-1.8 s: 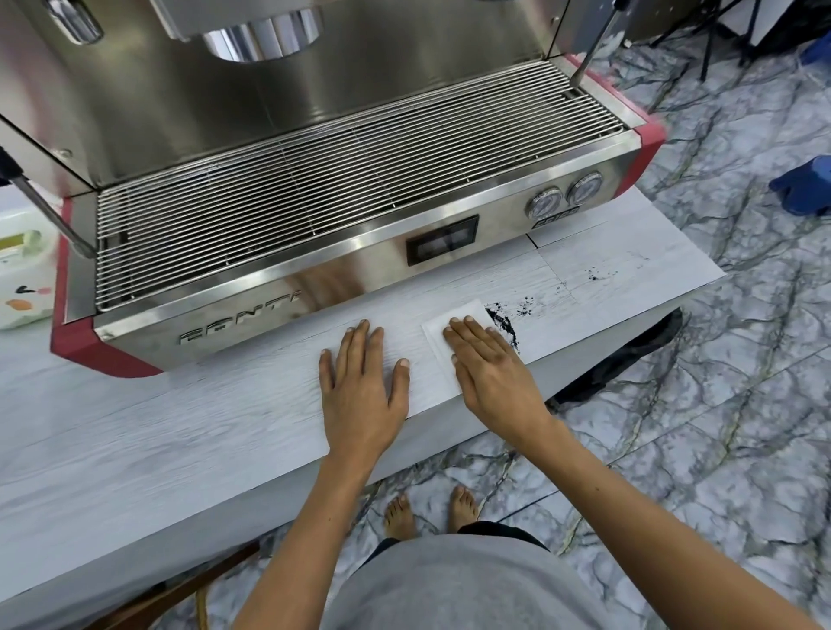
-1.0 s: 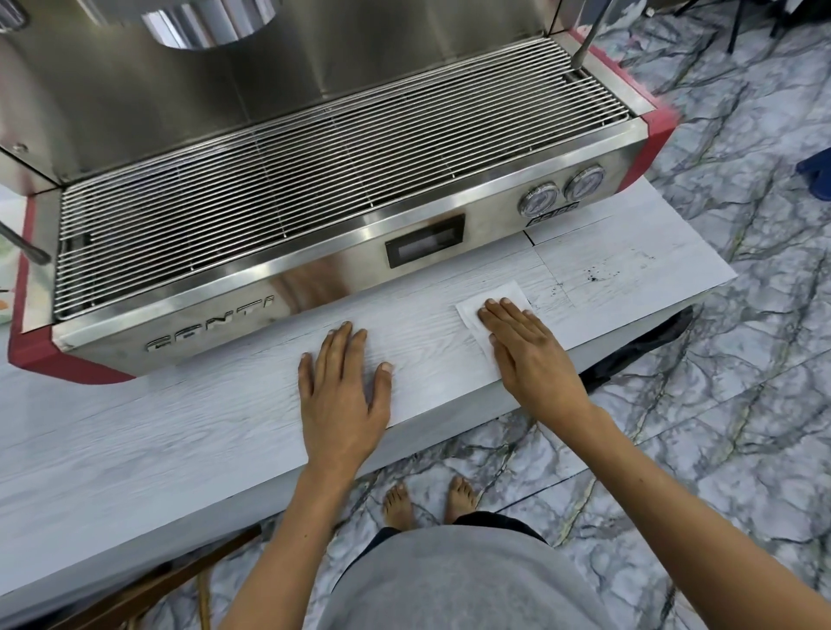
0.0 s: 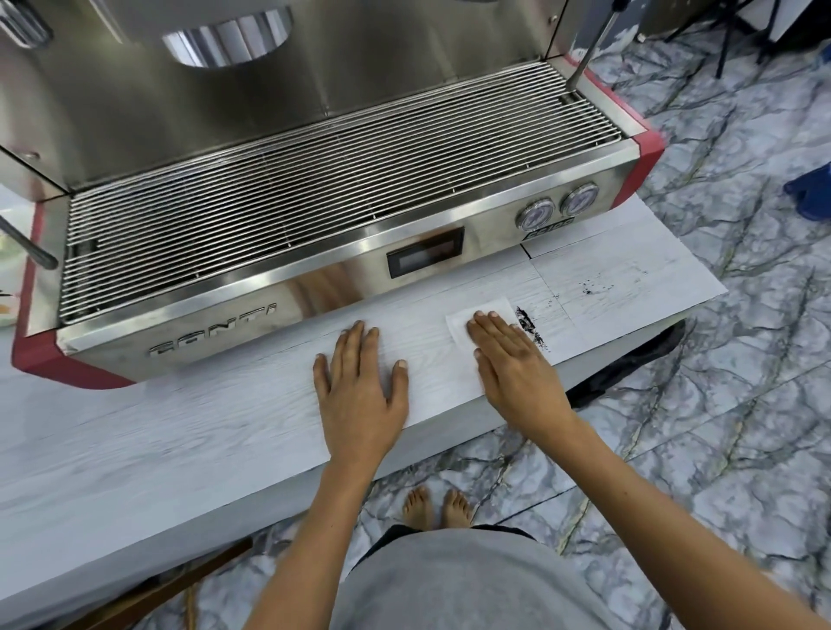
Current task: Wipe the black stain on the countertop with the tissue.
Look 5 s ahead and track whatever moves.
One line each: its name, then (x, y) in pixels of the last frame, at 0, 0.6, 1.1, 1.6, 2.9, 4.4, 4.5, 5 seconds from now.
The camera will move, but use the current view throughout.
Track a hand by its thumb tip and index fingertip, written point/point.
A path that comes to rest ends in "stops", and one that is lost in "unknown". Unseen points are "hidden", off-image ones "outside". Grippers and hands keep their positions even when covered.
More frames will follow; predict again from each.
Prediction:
white paper tissue: (479, 323) (487, 321) (511, 307) (456, 345) (478, 305) (489, 326) (489, 328) (504, 324)
right hand: (483, 351)/(475, 325) (487, 346)/(483, 319) (520, 334)/(507, 310) (470, 377)/(453, 347) (477, 325)/(471, 302) (487, 349)/(482, 316) (491, 354)/(482, 322) (509, 348)/(502, 319)

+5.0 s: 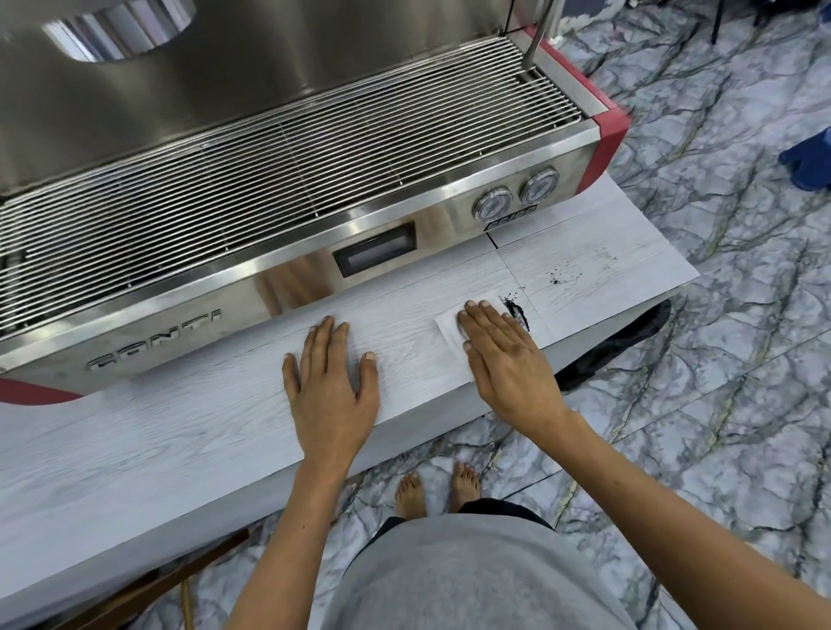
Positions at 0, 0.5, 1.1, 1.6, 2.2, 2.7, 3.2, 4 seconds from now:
white paper tissue: (467, 320) (490, 305) (459, 301) (455, 295) (489, 309) (472, 317) (490, 309) (498, 298)
left hand: (365, 356)/(342, 325) (368, 356)/(343, 325) (366, 355)/(342, 326) (366, 356)/(341, 326) (366, 355)/(341, 325) (365, 358)/(342, 326) (371, 359)/(343, 325) (438, 341)/(411, 303)
right hand: (472, 344)/(466, 314) (501, 320)/(490, 304) (465, 321)/(462, 301) (461, 316)/(457, 295) (498, 326)/(487, 300) (483, 336)/(474, 311) (498, 325)/(489, 298) (505, 317)/(497, 293)

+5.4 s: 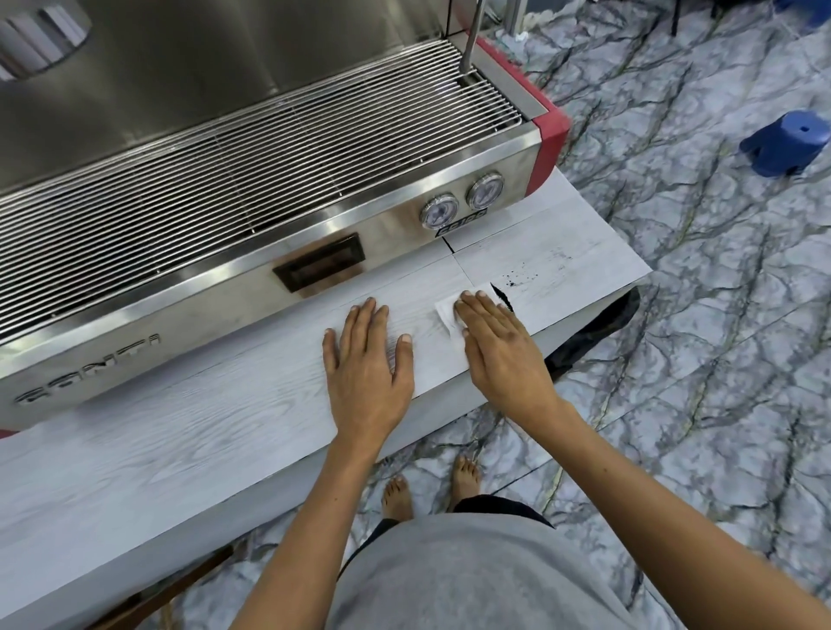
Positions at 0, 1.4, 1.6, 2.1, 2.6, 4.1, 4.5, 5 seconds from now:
white paper tissue: (464, 310) (466, 309) (461, 304) (505, 296) (472, 309) (471, 297) (485, 297) (504, 281)
left hand: (402, 337)/(379, 307) (405, 334)/(381, 307) (405, 334)/(382, 306) (405, 333)/(383, 307) (410, 331)/(385, 306) (434, 327)/(411, 298) stops
right hand: (471, 333)/(463, 303) (480, 340)/(468, 304) (476, 332)/(463, 298) (517, 321)/(507, 290) (484, 333)/(473, 301) (477, 318)/(472, 290) (491, 320)/(485, 292) (506, 298)/(501, 273)

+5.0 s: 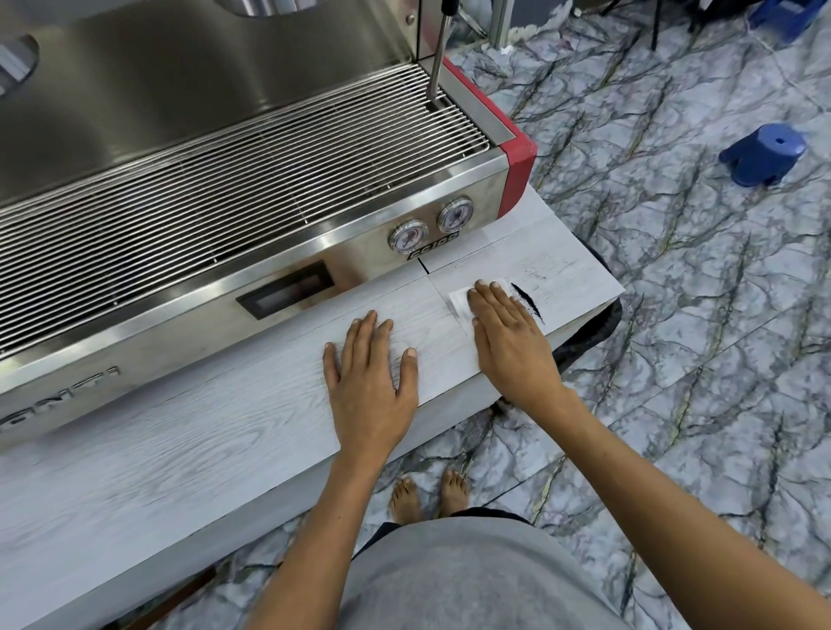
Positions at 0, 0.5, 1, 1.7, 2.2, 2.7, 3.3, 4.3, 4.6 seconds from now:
white paper tissue: (478, 303) (485, 299) (434, 331) (493, 298) (515, 284) (490, 304) (499, 296) (537, 270) (520, 288)
left hand: (407, 351)/(385, 321) (409, 355)/(385, 322) (411, 356)/(387, 324) (423, 346)/(395, 318) (459, 332)/(430, 304) stops
right hand: (480, 320)/(476, 295) (495, 312)/(485, 286) (435, 352)/(434, 322) (497, 316)/(488, 294) (522, 301)/(510, 281) (508, 325)/(491, 301) (502, 317)/(499, 290) (547, 289)/(534, 268) (525, 308)/(516, 281)

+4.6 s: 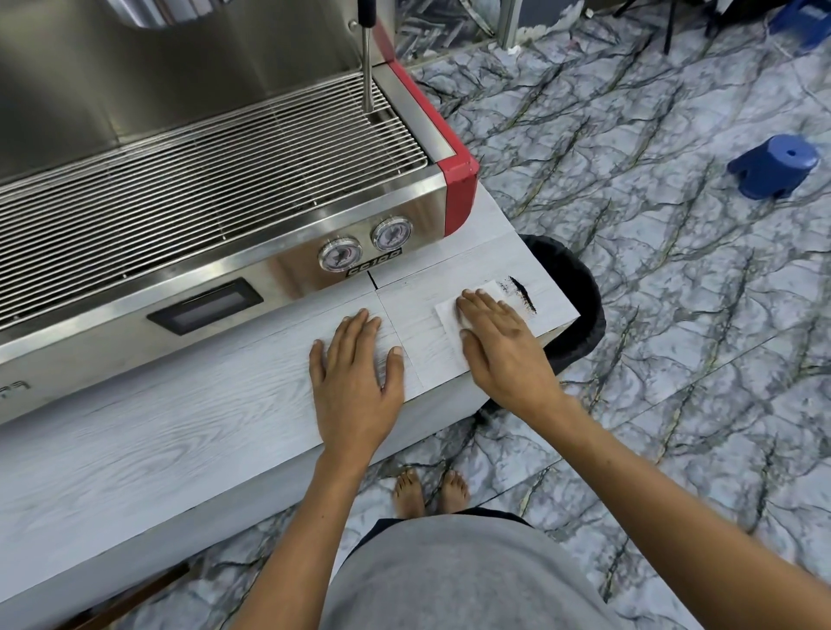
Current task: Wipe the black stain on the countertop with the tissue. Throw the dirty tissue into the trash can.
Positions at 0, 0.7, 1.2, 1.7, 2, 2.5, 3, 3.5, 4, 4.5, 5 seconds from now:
white paper tissue: (466, 309) (458, 300) (467, 310) (510, 284) (516, 266) (530, 279) (466, 318) (514, 281) (542, 255) (607, 251) (551, 292)
left hand: (392, 350)/(373, 319) (392, 351)/(372, 318) (409, 345)/(386, 313) (443, 321)/(412, 294) (449, 313)/(419, 287) (426, 312)/(410, 289) (411, 320)/(393, 300) (426, 321)/(403, 299) (481, 299)/(453, 279) (636, 240)/(615, 218) (546, 303)/(529, 292)
right hand: (469, 331)/(464, 301) (462, 322)/(456, 292) (471, 333)/(466, 304) (520, 302)/(507, 279) (541, 279)/(520, 257) (548, 278)/(527, 256) (471, 340)/(459, 312) (520, 297)/(508, 275) (560, 267)/(544, 253) (620, 259)/(610, 251) (561, 297)/(552, 293)

